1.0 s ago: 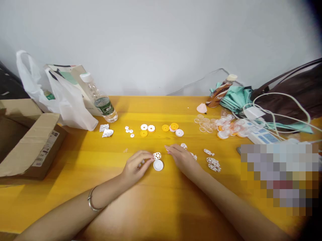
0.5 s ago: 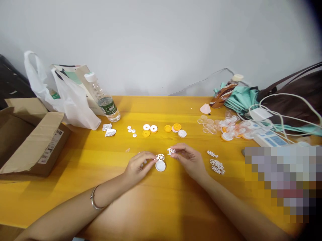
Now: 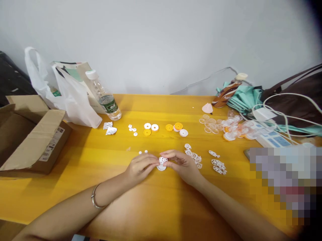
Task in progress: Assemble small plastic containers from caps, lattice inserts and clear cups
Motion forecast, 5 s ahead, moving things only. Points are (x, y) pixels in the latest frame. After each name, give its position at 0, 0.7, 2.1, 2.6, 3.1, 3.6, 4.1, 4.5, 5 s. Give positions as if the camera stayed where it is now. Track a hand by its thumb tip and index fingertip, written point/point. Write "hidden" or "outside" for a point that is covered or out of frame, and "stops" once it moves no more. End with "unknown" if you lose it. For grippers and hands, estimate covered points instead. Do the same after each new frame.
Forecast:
white lattice insert: (162, 161) (163, 162) (162, 156) (161, 154) stops
white lattice insert: (164, 161) (164, 162) (163, 156) (161, 154) stops
white lattice insert: (188, 146) (188, 146) (188, 146) (187, 146) (188, 145) (182, 149) (181, 153) (182, 153) (167, 152)
small white lattice insert: hidden hidden hidden hidden hidden (181, 152) (170, 157) stops
left hand: (155, 165)/(160, 163) (155, 166)/(161, 165) (159, 162)/(160, 160) (158, 160)/(158, 158) stops
right hand: (164, 164)/(163, 159) (163, 164)/(162, 160) (172, 153)/(171, 149) (183, 146)/(186, 146) (187, 140)/(192, 140) (181, 151)/(185, 147) (180, 154)/(181, 152) (180, 154)/(181, 151) (168, 155)/(165, 151)

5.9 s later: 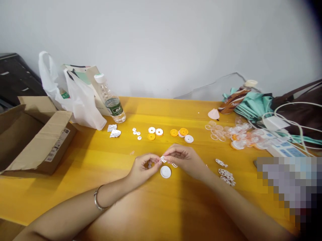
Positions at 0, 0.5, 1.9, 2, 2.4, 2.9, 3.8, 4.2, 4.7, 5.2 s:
white lattice insert: (163, 159) (160, 156) (161, 157) (161, 156) (161, 156) (161, 156) (163, 158) (162, 161) (163, 166) (171, 165)
white lattice insert: (165, 159) (161, 157) (162, 157) (162, 156) (163, 155) (162, 156) (164, 158) (163, 161) (164, 167) (172, 165)
left hand: (161, 163)/(161, 163) (158, 158)/(157, 158) (157, 158)/(156, 156) (157, 157)/(156, 156) (157, 158)/(156, 156) (157, 158)/(156, 156) (158, 161)/(157, 156) (158, 162)/(159, 162) (155, 167)/(160, 165) (165, 178)/(167, 163)
right hand: (164, 158)/(163, 158) (164, 156)/(159, 155) (162, 158)/(160, 155) (162, 158)/(160, 154) (162, 158)/(161, 154) (161, 159)/(161, 155) (162, 161)/(167, 154) (163, 164)/(159, 161) (164, 168)/(159, 169) (172, 164)/(169, 167)

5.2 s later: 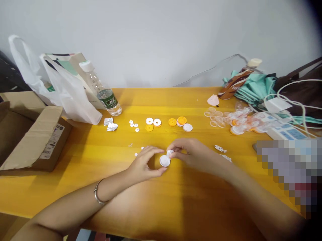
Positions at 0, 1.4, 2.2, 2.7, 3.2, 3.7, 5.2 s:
white lattice insert: (170, 153) (164, 160) (161, 150) (160, 143) (161, 147) (155, 143) (156, 147)
white and teal cap: (165, 161) (164, 161) (161, 153) (158, 149) (159, 151) (155, 149) (161, 152)
clear plastic cup: hidden hidden (210, 113) (202, 105) (164, 140) (155, 141) (154, 145)
left hand: (165, 167)/(166, 152) (166, 168)/(165, 152) (162, 158)/(159, 148) (159, 151)/(158, 141) (161, 155)/(159, 141) (154, 153)/(153, 141) (152, 149)/(157, 137)
right hand: (170, 153)/(167, 156) (173, 158)/(168, 164) (210, 107)/(211, 101) (202, 104)/(207, 97) (168, 142)/(163, 137) (159, 149)/(163, 133) (157, 155)/(159, 147)

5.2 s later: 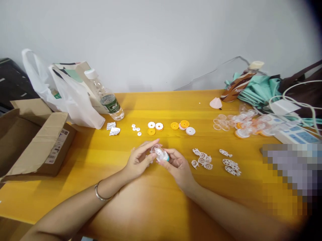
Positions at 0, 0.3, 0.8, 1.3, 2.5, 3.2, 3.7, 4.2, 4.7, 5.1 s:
clear plastic cup: (157, 150) (159, 150) (164, 147) (161, 149) stops
left hand: (155, 154)/(160, 142) (159, 152)/(159, 145) (159, 146)/(162, 135) (162, 151)/(162, 143) (160, 149)/(165, 142) (159, 150)/(165, 141) (157, 145)/(162, 136) (156, 144)/(159, 131) (161, 153)/(162, 142) (156, 146)/(161, 135)
right hand: (160, 160)/(162, 152) (160, 161)/(167, 156) (164, 156)/(169, 155) (163, 159)/(168, 155) (166, 157)/(165, 156) (166, 155)/(164, 155) (167, 154)/(164, 153) (166, 154)/(161, 152) (167, 154)/(164, 152) (167, 155)/(161, 152)

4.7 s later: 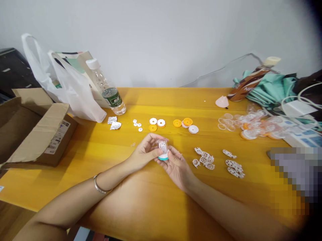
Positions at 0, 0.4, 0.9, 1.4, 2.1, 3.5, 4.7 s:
white and teal cap: (163, 157) (163, 157) (163, 157) (162, 159) (163, 155) (166, 155) (277, 142)
clear plastic cup: (163, 145) (162, 146) (163, 146) (162, 148) (160, 145) (161, 146) (282, 136)
left hand: (161, 149)/(164, 138) (156, 142)/(162, 131) (159, 144)/(165, 141) (162, 150)/(164, 137) (164, 156)/(166, 138) (164, 154)/(162, 135) (177, 227)/(193, 197)
right hand: (168, 151)/(165, 149) (167, 151)/(162, 148) (168, 152)/(162, 148) (167, 153)/(164, 149) (169, 152)/(168, 150) (171, 150)/(168, 145) (274, 138)/(278, 134)

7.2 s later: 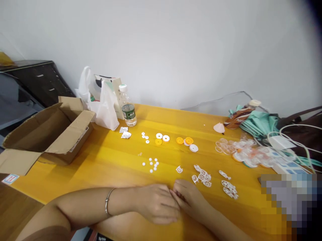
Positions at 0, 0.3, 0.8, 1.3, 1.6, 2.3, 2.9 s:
small white disc: (147, 141) (147, 141) (166, 162) stops
left hand: (175, 222)/(179, 217) (151, 141)/(152, 138) (167, 161)/(166, 161) (169, 155)/(167, 153) (163, 141)/(163, 136) (162, 145)/(161, 141) (167, 141)/(168, 139)

